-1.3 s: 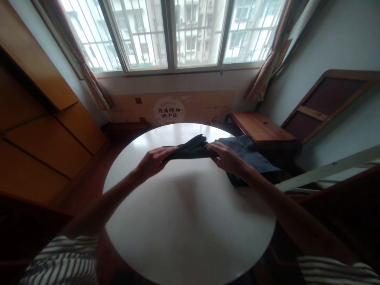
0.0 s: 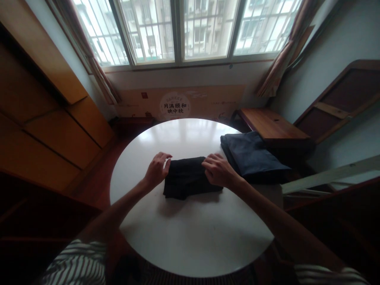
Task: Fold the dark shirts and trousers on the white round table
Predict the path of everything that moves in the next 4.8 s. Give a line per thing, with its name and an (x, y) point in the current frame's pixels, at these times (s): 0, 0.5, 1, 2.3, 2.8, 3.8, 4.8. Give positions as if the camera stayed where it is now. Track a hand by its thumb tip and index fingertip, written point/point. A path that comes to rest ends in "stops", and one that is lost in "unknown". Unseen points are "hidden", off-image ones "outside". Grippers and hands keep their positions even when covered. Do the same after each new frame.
black garment: (190, 177) (191, 179) (192, 177) (193, 181) (193, 182) (191, 180) (237, 151)
left hand: (173, 162)/(174, 159) (178, 167)/(178, 162) (179, 165)/(177, 163) (171, 166)/(170, 161) (186, 168)/(190, 164) (160, 178)/(172, 178) (228, 158)/(226, 156)
right hand: (204, 169)/(201, 169) (196, 164)/(196, 158) (201, 165)/(197, 158) (210, 164)/(209, 156) (190, 184)/(187, 170) (178, 168)/(177, 158) (249, 128)/(247, 119)

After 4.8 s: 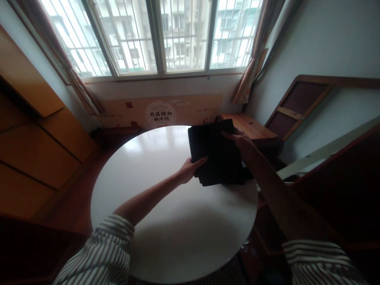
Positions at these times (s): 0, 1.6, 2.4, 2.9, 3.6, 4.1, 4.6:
black garment: (216, 153) (232, 159) (232, 155) stops
left hand: (207, 160)/(207, 159) (228, 168)/(227, 165) (226, 207)/(227, 204) (163, 166)/(164, 172) (165, 170)/(168, 164) (169, 177)/(164, 156) (171, 187)/(168, 164)

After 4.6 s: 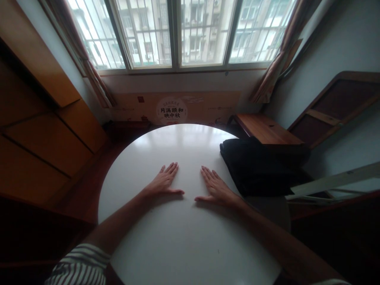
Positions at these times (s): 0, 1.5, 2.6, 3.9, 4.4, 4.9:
black garment: (259, 164) (259, 164) (191, 192) (145, 165) (126, 175) (126, 175)
gray-blue garment: hidden hidden (257, 167) (257, 171) (220, 207) (143, 98)
left hand: (183, 194)/(180, 167) (181, 182)/(172, 189) (180, 171)/(180, 165) (174, 165)/(171, 170) (207, 188)/(208, 186) (131, 93)/(138, 93)
right hand: (196, 199)/(199, 171) (217, 169)/(214, 166) (225, 200)/(229, 212) (242, 190)/(233, 181) (245, 189)/(240, 191) (239, 192)/(235, 190)

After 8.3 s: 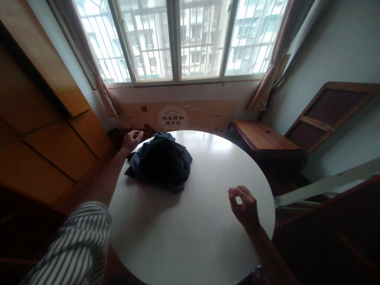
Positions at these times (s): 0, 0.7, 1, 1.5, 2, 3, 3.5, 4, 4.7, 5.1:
gray-blue garment: (134, 162) hidden hidden hidden (154, 188) (142, 177) hidden hidden hidden hidden
navy blue garment: (181, 158) (173, 152) (179, 153) hidden hidden hidden hidden hidden hidden hidden
black polo shirt: (160, 162) (170, 191) (170, 190) (172, 184) (182, 170) (169, 176) (147, 156) (146, 150) stops
right hand: (229, 191)/(229, 196) (185, 217)/(169, 180) (188, 236)/(174, 200) (185, 202)/(177, 197) (198, 186)/(191, 168) (178, 199)/(178, 171) unknown

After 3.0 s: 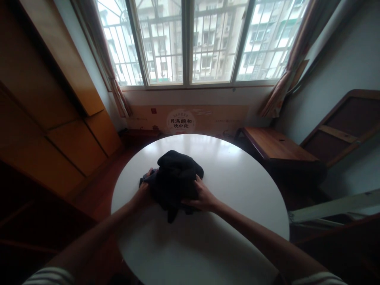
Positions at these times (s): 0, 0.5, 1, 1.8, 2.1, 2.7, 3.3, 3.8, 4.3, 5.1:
gray-blue garment: (150, 178) hidden hidden hidden hidden hidden hidden hidden (142, 162) (142, 162)
black polo shirt: (176, 179) (155, 157) (155, 151) (155, 151) (155, 151) (155, 151) (155, 151) (160, 147) (210, 188) (201, 195)
left hand: (165, 194)/(165, 176) (149, 173)/(139, 158) (154, 167)/(141, 159) (185, 182)/(181, 188) (190, 204)/(190, 176) unknown

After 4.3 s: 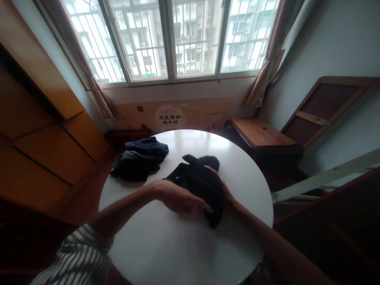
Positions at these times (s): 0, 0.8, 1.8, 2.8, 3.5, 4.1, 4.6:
black polo shirt: (199, 182) (191, 190) (191, 175) (192, 179) (190, 175) (195, 180) (196, 180)
left hand: (192, 206)/(206, 208) (167, 160)/(171, 159) (173, 136)/(177, 130) (175, 183)/(173, 179) (163, 163)/(164, 168) (173, 150)/(172, 153) (178, 158)/(175, 155)
right hand: (206, 185)/(207, 167) (202, 204)/(192, 192) (204, 136)/(207, 130) (203, 237)/(200, 241) (229, 169)/(232, 174) (218, 164)/(226, 164) (223, 163)/(223, 163)

